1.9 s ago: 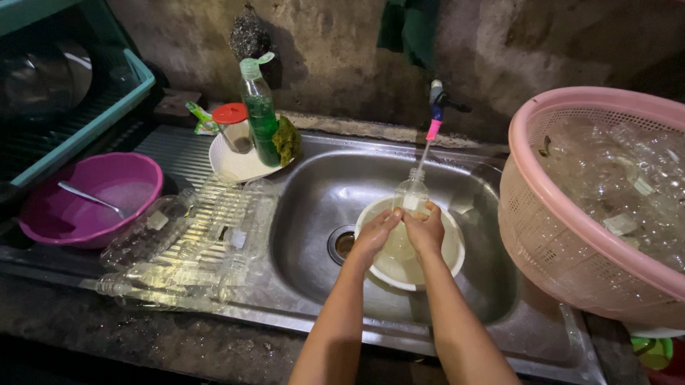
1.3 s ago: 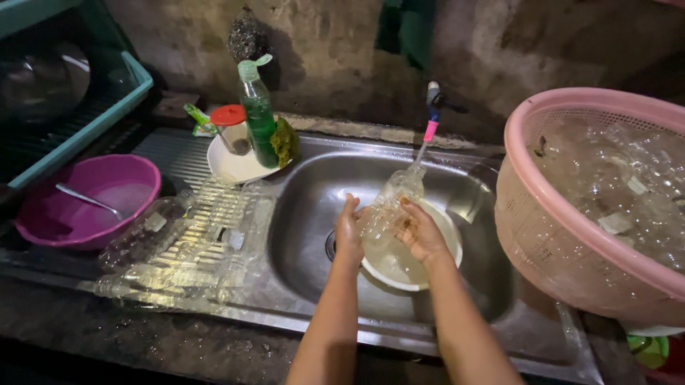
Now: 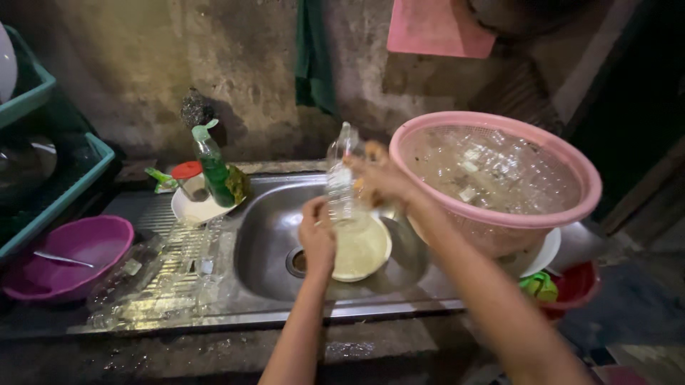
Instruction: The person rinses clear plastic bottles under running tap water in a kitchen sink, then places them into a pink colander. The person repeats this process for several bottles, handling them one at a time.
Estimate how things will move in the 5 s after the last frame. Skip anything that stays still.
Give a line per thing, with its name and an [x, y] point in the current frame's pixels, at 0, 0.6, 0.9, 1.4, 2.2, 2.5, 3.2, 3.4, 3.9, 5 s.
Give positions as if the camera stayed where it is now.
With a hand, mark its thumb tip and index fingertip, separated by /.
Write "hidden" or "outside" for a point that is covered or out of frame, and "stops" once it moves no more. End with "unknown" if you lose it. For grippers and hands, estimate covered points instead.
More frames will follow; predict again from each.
clear plastic bottle: [344, 173] [456, 165] [465, 156] hidden hidden hidden hidden hidden hidden hidden
clear plastic bottle: [144, 317] [144, 317] [144, 317] [144, 317] [144, 317] [151, 332] [300, 263] [290, 259] [302, 270] [295, 256]
left hand: [326, 207]/[327, 201] [442, 217]/[442, 189] [436, 220]/[440, 190] [441, 217]/[443, 184] [218, 310]/[212, 294] [203, 318]/[196, 302] [309, 243]/[290, 247] [303, 249]/[272, 253] [305, 251]/[288, 261] [311, 268]/[285, 245]
right hand: [350, 160]/[367, 152] [454, 155]/[482, 133] [448, 148]/[476, 130] [452, 126]/[464, 130] [279, 291]/[281, 286] [293, 283]/[294, 279] [326, 241]/[322, 240] [364, 230]/[365, 235] [348, 230]/[343, 234] [339, 231]/[327, 235]

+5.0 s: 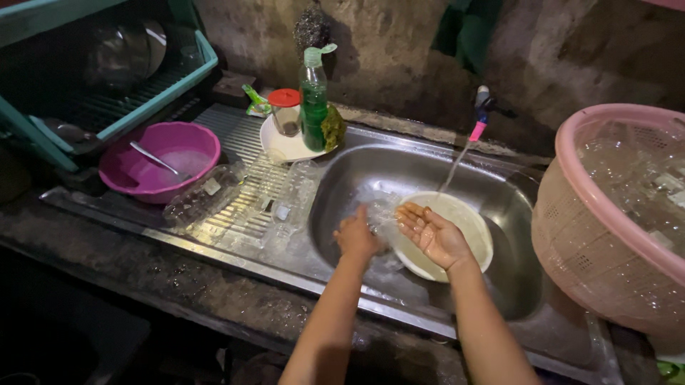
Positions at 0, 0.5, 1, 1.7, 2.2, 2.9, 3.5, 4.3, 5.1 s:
clear plastic bottle: [375, 225] [368, 223] [398, 203] [434, 210] [435, 220] [438, 215] [443, 209] stops
left hand: [385, 242]/[363, 206] [378, 235]/[370, 203] [406, 220]/[380, 185] [414, 256]/[404, 222] [423, 257]/[424, 224] [422, 268]/[423, 229] stops
right hand: [430, 213]/[413, 212] [440, 217]/[429, 213] [400, 233]/[400, 218] [427, 220]/[431, 217] [442, 209]/[427, 215] [434, 210]/[435, 212] [434, 213]/[449, 209] stops

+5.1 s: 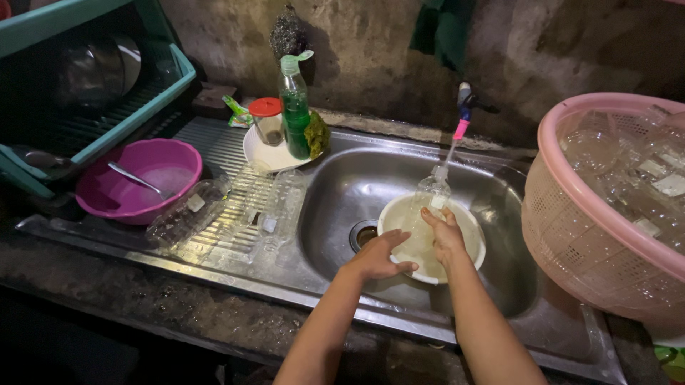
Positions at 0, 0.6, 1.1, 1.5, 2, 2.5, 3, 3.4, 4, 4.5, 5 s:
left hand: [414, 269]/[408, 233] [414, 269]/[407, 233] [402, 245]/[395, 217] [368, 213]/[360, 199] [365, 212]/[358, 200] [366, 212]/[360, 201] [369, 213]/[363, 204] [372, 215]/[365, 205] [375, 217]/[369, 207] stops
right hand: [423, 212]/[438, 206] [423, 212]/[437, 206] [428, 208]/[433, 202] [441, 201]/[434, 198] [434, 204]/[428, 198] [442, 195]/[422, 196] [456, 190]/[418, 198] [439, 195]/[422, 202] [420, 213]/[441, 201] stops

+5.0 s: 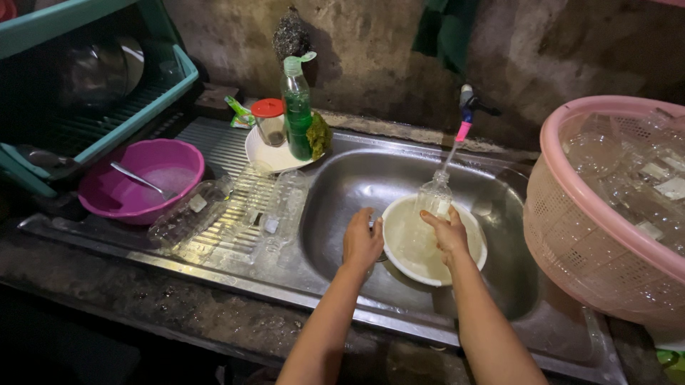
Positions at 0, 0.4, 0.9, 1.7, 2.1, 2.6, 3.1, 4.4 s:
clear plastic bottle: [430, 213] [433, 207] [431, 211] [629, 109] [679, 173] outside hidden hidden
clear plastic bottle: [280, 219] [280, 219] [280, 219] [280, 219] [280, 219] [280, 219] [276, 229] [368, 231]
left hand: [379, 219]/[373, 209] [373, 215]/[366, 205] [374, 217]/[368, 207] [547, 235]/[558, 201] [603, 250]/[618, 208] [579, 253]/[588, 214] [306, 244]/[288, 220] [372, 245]/[356, 227]
right hand: [422, 216]/[444, 205] [451, 198]/[429, 194] [448, 200]/[419, 204] [661, 110]/[681, 76] [657, 173]/outside [673, 175]/outside [411, 259]/[422, 249] [449, 230]/[450, 231]

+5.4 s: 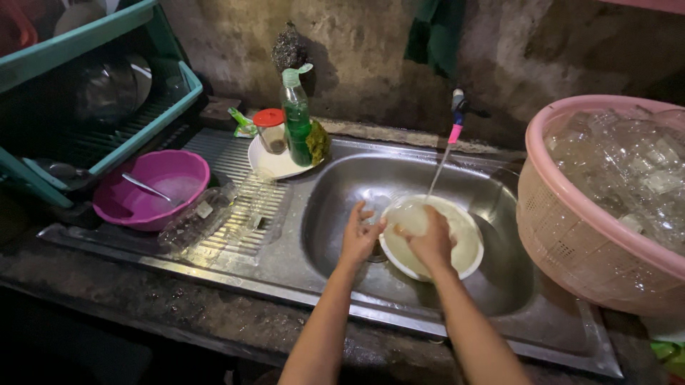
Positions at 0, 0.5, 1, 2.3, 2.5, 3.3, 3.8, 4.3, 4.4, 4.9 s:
clear plastic bottle: [402, 219] [428, 222] [428, 215] [438, 218] [442, 215] [435, 219] [438, 216] [437, 206] [430, 207] [431, 210]
left hand: [383, 221]/[364, 201] [420, 264]/[411, 230] [429, 261]/[409, 226] [424, 265]/[412, 225] [426, 265]/[412, 226] [429, 262]/[412, 223] [428, 261]/[410, 222] [370, 221]/[364, 214] [371, 221]/[366, 213] [381, 216]/[380, 213]
right hand: [396, 228]/[428, 203] [420, 219]/[445, 217] [415, 229]/[448, 215] [427, 231]/[452, 220] [426, 230]/[453, 219] [427, 230]/[447, 219] [422, 225]/[449, 217] [445, 208]/[435, 205] [441, 208]/[434, 204] [450, 200]/[420, 205]

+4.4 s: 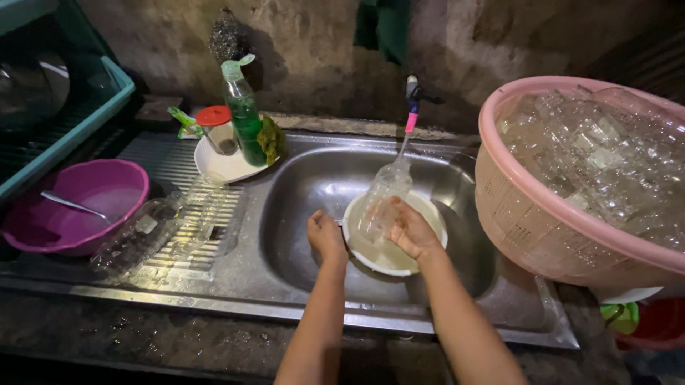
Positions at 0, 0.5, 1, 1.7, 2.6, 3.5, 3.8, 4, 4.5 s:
clear plastic bottle: [383, 201] [384, 205] [375, 219] [388, 207] [390, 204] stops
left hand: [329, 217]/[323, 209] [339, 211]/[337, 207] [352, 209]/[352, 206] [386, 224]/[368, 213] [391, 227]/[371, 213] [391, 229]/[370, 211] [393, 233]/[369, 214] [393, 232]/[367, 215] [397, 231]/[370, 210]
right hand: [397, 198]/[389, 195] [405, 190]/[375, 197] [386, 201]/[380, 202] [375, 211]/[404, 205] [378, 211]/[406, 201] [378, 206]/[407, 193] [376, 208]/[406, 194] [379, 206]/[408, 192] [390, 216]/[405, 187]

